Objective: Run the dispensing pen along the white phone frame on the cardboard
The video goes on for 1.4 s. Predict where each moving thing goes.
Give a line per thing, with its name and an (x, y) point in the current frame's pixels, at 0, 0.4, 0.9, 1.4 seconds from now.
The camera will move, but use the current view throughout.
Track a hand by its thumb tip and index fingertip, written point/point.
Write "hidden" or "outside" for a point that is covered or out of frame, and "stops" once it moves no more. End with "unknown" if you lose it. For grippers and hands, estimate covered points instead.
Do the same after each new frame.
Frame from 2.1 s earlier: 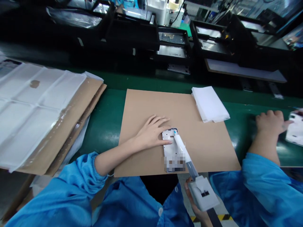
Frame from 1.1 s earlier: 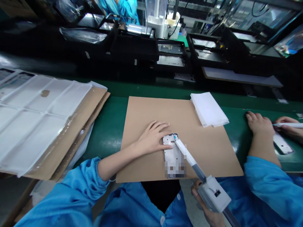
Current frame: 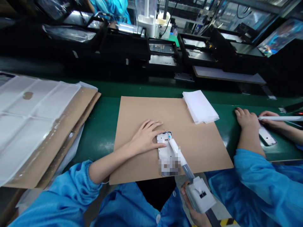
white and grey dispensing pen gun: (199, 193) (198, 191) (205, 172) (217, 139)
white phone frame: (168, 154) (168, 154) (161, 147) (169, 120)
left hand: (167, 146)/(165, 132) (166, 146)/(165, 132) (159, 135)/(161, 121) (161, 143)/(176, 131)

